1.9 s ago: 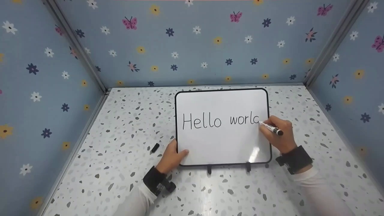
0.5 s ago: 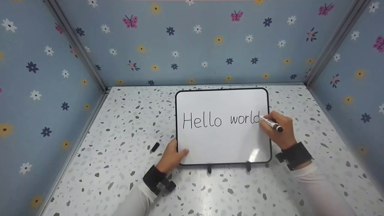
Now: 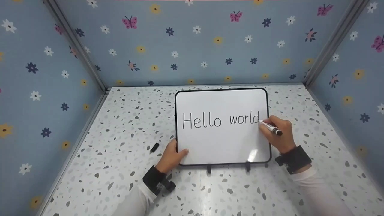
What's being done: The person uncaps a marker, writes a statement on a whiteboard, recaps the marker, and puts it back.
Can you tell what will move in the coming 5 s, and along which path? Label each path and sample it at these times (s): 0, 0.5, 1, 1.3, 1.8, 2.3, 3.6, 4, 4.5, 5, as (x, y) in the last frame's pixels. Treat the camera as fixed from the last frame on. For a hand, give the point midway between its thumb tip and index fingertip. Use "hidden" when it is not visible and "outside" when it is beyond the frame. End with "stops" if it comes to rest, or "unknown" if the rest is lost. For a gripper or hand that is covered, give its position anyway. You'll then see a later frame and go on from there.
white whiteboard marker: (271, 128) (271, 130) (275, 126) (276, 122) (274, 120) (274, 122) (274, 128) stops
right hand: (260, 122) (260, 124) (264, 120) (264, 115) (263, 114) (263, 116) (263, 122) stops

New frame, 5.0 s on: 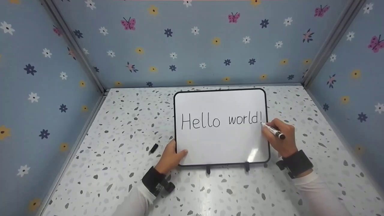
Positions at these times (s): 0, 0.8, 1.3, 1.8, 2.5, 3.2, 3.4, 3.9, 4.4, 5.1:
white whiteboard marker: (273, 131) (273, 131) (271, 134) (263, 139) (257, 143) (255, 147) (256, 148) (254, 150) (252, 151) (250, 151)
black marker cap: (154, 148) (154, 148) (154, 148) (154, 148) (154, 148) (155, 147) (155, 147) (156, 147) (156, 147) (178, 140)
left hand: (180, 142) (181, 143) (181, 142) (181, 142) (180, 142) (158, 133) (153, 140) (152, 150) (151, 146) (176, 140)
right hand: (263, 125) (262, 125) (259, 127) (251, 132) (243, 139) (241, 144) (240, 145) (239, 147) (237, 148) (236, 147)

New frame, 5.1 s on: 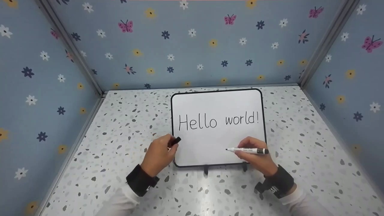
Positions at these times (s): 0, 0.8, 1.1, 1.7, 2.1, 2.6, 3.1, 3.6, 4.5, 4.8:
white whiteboard marker: (247, 151) (241, 151) (240, 153) (238, 155) (238, 155) (236, 155) (231, 156) (228, 158) stops
black marker cap: (176, 141) (209, 152) (213, 155) (215, 157) (215, 158) (214, 158) (209, 158) (208, 159) (212, 159) (213, 159)
left hand: (173, 141) (206, 152) (210, 154) (212, 156) (213, 156) (211, 156) (207, 157) stops
right hand: (233, 148) (227, 149) (225, 152) (223, 154) (223, 155) (223, 154) (223, 153) (224, 155) (219, 159) (220, 159)

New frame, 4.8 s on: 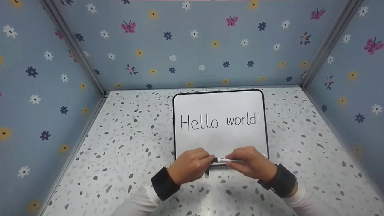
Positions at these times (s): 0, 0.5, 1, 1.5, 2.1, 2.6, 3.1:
white whiteboard marker: (229, 160) (228, 161) (228, 159) (247, 138) (288, 118) (300, 132) (298, 141)
black marker cap: (214, 160) (214, 160) (214, 158) (232, 130) (279, 106) (293, 121) (294, 133)
left hand: (208, 157) (208, 157) (209, 154) (198, 138) (171, 125) (159, 126) (158, 129)
right hand: (221, 160) (221, 160) (224, 157) (243, 137) (282, 118) (295, 132) (296, 145)

